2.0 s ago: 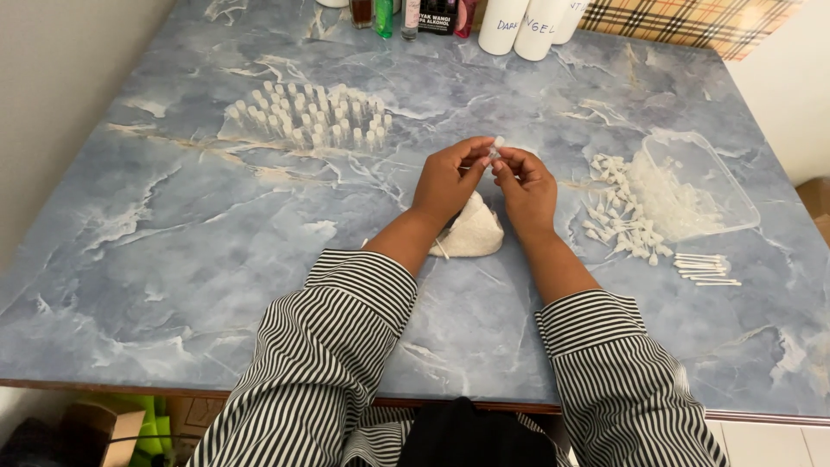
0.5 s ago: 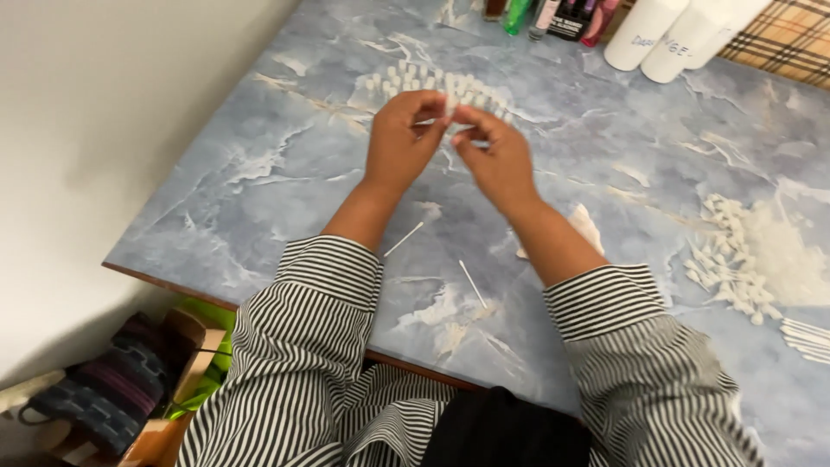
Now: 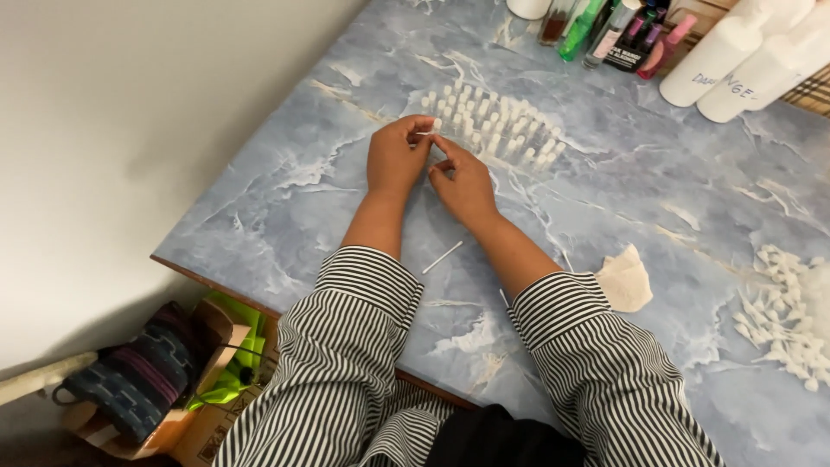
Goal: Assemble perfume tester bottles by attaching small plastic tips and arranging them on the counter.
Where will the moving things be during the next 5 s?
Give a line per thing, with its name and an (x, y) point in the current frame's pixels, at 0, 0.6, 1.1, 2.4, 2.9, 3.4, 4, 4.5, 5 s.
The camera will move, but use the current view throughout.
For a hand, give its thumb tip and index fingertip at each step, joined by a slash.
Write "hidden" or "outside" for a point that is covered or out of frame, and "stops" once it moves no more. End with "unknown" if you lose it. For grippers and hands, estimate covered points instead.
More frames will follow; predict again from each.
left hand: (431, 137)/(431, 122) (424, 137)/(432, 123) (423, 138)/(431, 121) (427, 128)/(438, 134) (572, 164)/(587, 158) (616, 215)/(622, 206) stops
right hand: (431, 171)/(433, 134) (438, 167)/(433, 134) (439, 166)/(432, 134) (428, 199)/(425, 188) (603, 184)/(598, 170) (607, 216)/(613, 201) (609, 219)/(615, 208) stops

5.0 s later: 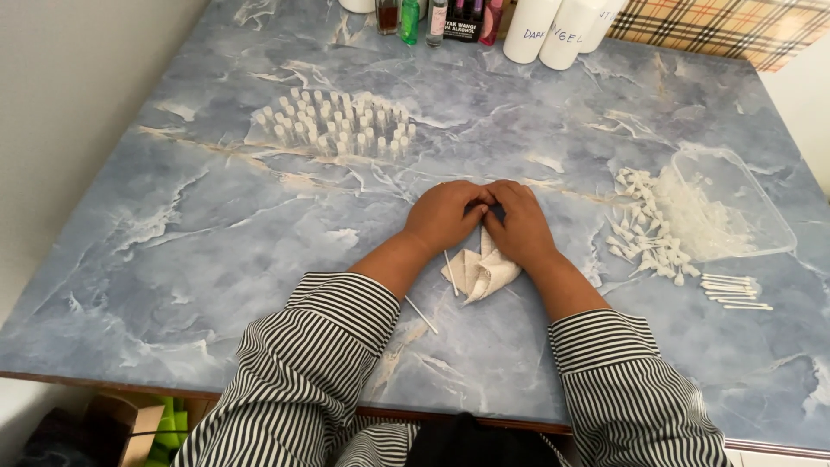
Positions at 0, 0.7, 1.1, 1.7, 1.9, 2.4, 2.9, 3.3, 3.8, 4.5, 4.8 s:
small clear plastic tip with thin stem: hidden hidden hidden hidden hidden (717, 210) (724, 202) (735, 171) (561, 185) (505, 187) (506, 190)
left hand: (487, 210)/(488, 203) (513, 193)/(518, 185) (663, 181)/(676, 164) (711, 214)/(715, 215) (721, 204)/(706, 210) (727, 202)/(708, 209) (732, 201)/(724, 209) (720, 182)/(734, 163) (557, 186)/(564, 164) (504, 182)/(510, 167) (511, 187)/(516, 170)
right hand: (485, 214)/(486, 202) (531, 196)/(532, 175) (694, 170)/(701, 158) (716, 216)/(714, 204) (708, 223)/(709, 210) (708, 218)/(709, 212) (717, 207)/(724, 202) (748, 177)/(751, 165) (572, 192)/(571, 182) (512, 202)/(516, 183) (510, 200)/(518, 176)

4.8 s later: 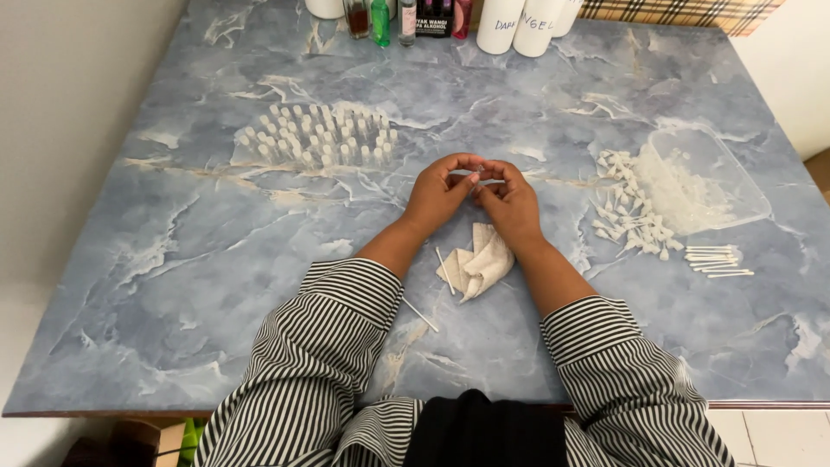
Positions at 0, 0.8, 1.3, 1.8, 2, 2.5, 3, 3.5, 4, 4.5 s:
small clear plastic tip with thin stem: (473, 179) (479, 173) (488, 171) (487, 168) (487, 169) (486, 172) (478, 173) (481, 171) (490, 170) (488, 170)
right hand: (478, 189)/(484, 163) (490, 175)/(497, 159) (494, 172)/(510, 152) (491, 172)/(498, 163) (491, 172)/(497, 164) stops

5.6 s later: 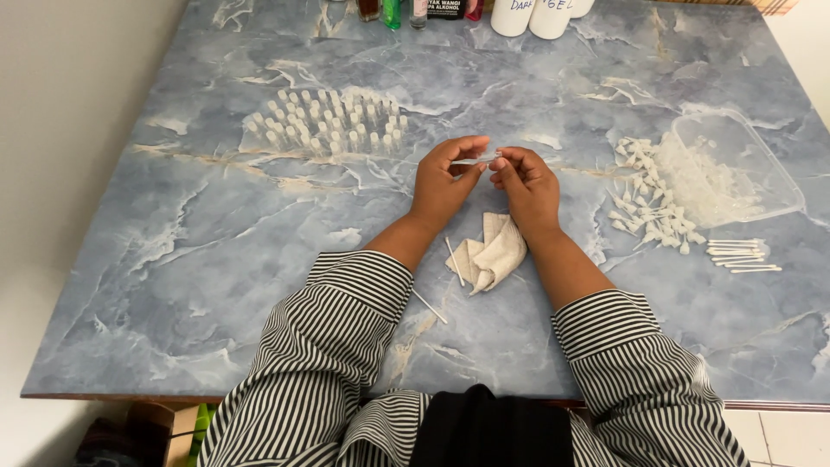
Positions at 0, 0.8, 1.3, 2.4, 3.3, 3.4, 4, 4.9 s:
right hand: (502, 159)/(500, 151) (498, 162)/(502, 151) (495, 163)/(499, 156) (499, 166)/(502, 150) (498, 160)/(501, 152) (497, 161)/(501, 153) (488, 169)/(497, 153) (499, 163)/(502, 151)

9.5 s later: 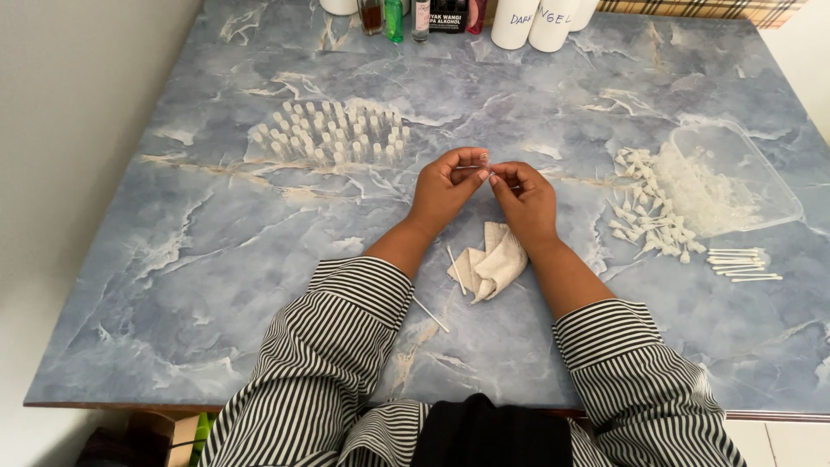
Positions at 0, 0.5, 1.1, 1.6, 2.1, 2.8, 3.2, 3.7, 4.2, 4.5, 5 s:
small clear plastic tip with thin stem: (486, 169) (492, 171) (488, 165) (492, 168) (494, 153) stops
left hand: (485, 174)/(484, 152) (494, 178)/(493, 160) (482, 171)/(476, 140) (487, 168)/(480, 134) (491, 160)/(491, 131) (494, 159)/(499, 139) (492, 157)/(496, 140) (499, 157)/(497, 138) (487, 157)/(495, 139) (484, 153)/(487, 128) (486, 157)/(485, 130)
right hand: (492, 177)/(493, 169) (492, 176)/(496, 167) (498, 170)/(495, 161) (504, 165)/(501, 155) (508, 151)/(505, 142) (503, 151)/(501, 145) stops

